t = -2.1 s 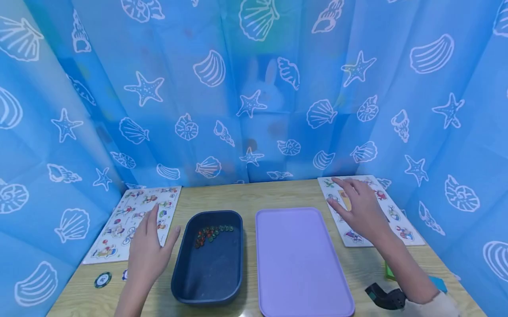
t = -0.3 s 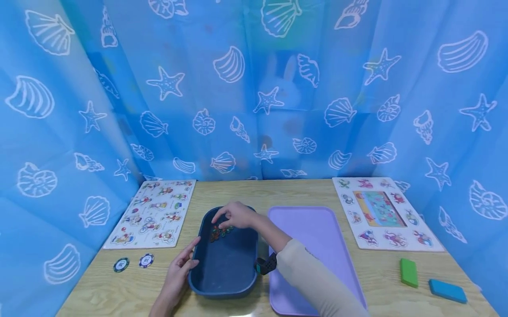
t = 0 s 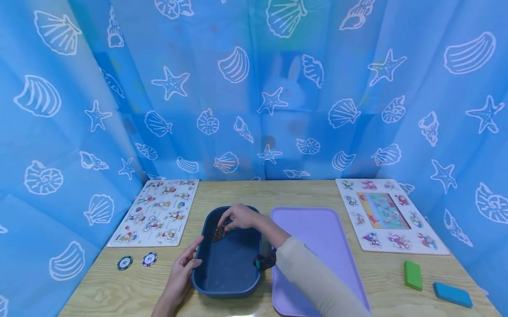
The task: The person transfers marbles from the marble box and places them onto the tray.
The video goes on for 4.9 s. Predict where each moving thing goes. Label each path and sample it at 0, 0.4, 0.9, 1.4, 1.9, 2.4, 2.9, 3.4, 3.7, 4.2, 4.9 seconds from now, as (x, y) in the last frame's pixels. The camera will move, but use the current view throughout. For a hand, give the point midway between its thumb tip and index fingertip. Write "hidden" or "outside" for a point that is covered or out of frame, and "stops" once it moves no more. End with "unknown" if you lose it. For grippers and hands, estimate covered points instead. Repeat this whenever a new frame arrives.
green glass marble: hidden hidden (223, 234) (260, 209) (290, 224) stops
red glass marble: hidden hidden hidden hidden hidden hidden hidden hidden hidden (216, 240) (242, 215)
right hand: (227, 225) (228, 231) (228, 231) (262, 207) (292, 221) (292, 220) (254, 209) (223, 221) (222, 231) (224, 236) (247, 213)

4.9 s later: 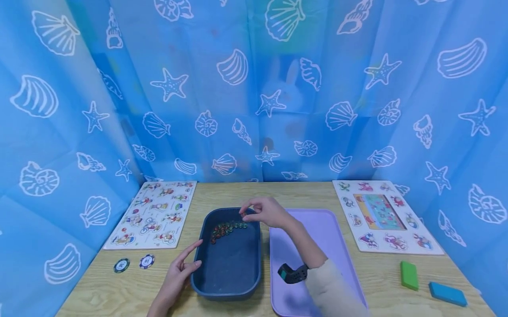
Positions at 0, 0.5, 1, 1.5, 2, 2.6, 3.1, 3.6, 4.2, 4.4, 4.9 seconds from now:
red glass marble: (242, 216) (301, 223) (305, 227) (312, 229) (324, 233) stops
red glass marble: hidden hidden hidden hidden hidden hidden (223, 235) (224, 222) (290, 214) (301, 219) (307, 229)
right hand: (246, 214) (302, 220) (305, 224) (270, 206) (231, 213) (226, 226) (228, 232) (228, 219) (289, 212) (301, 216) (306, 226)

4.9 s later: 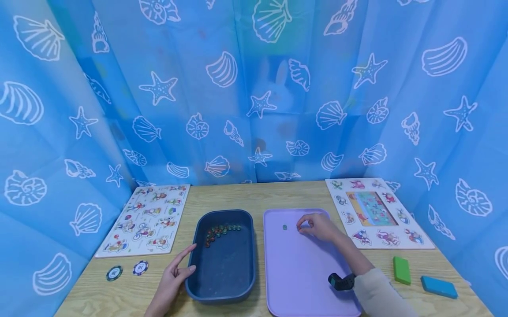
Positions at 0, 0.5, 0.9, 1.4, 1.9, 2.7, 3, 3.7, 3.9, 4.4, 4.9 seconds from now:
red glass marble: (299, 229) (304, 230) (311, 230) stops
red glass marble: hidden hidden hidden hidden (210, 240) (226, 221) (265, 215) (296, 227) (299, 228) (308, 233) (308, 233)
right hand: (300, 226) (273, 212) (230, 217) (215, 230) (217, 237) (232, 219) (267, 214) (297, 224) (290, 220) (243, 214) (220, 222)

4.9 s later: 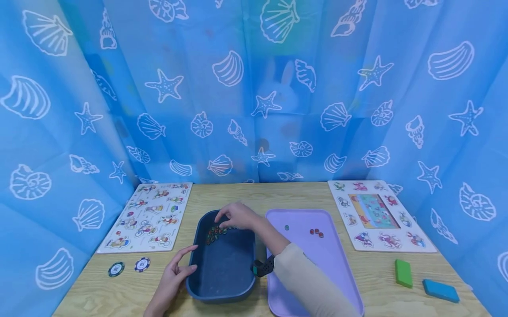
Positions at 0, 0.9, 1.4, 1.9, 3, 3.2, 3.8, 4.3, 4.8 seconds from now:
green glass marble: hidden (223, 233) (224, 221) (286, 216) hidden hidden (317, 232) stops
right hand: (223, 221) (229, 231) (229, 218) (286, 213) (279, 213) (254, 210) (219, 230) (219, 237) (222, 237)

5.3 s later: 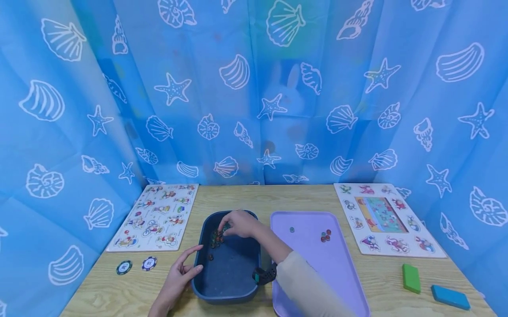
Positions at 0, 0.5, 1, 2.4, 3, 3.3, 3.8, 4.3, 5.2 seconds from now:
green glass marble: (221, 232) (285, 220) (303, 230) (321, 235) stops
green glass marble: hidden hidden hidden hidden (219, 239) (225, 225) (285, 222) (308, 231) (330, 227)
right hand: (228, 229) (286, 218) (304, 227) (222, 234) (223, 238) (230, 225) (284, 221) (307, 227) (233, 223)

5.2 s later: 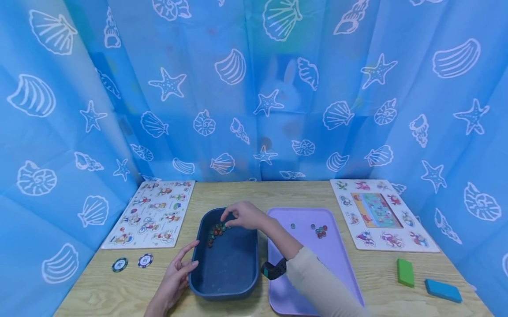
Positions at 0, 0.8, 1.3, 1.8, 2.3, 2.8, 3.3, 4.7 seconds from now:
red glass marble: hidden (211, 241) (212, 235) (268, 216) (300, 231) (306, 230) (314, 229) (314, 229)
right hand: (229, 220) (217, 237) (218, 230) (270, 213) (301, 226) (279, 214) (226, 221) (227, 221)

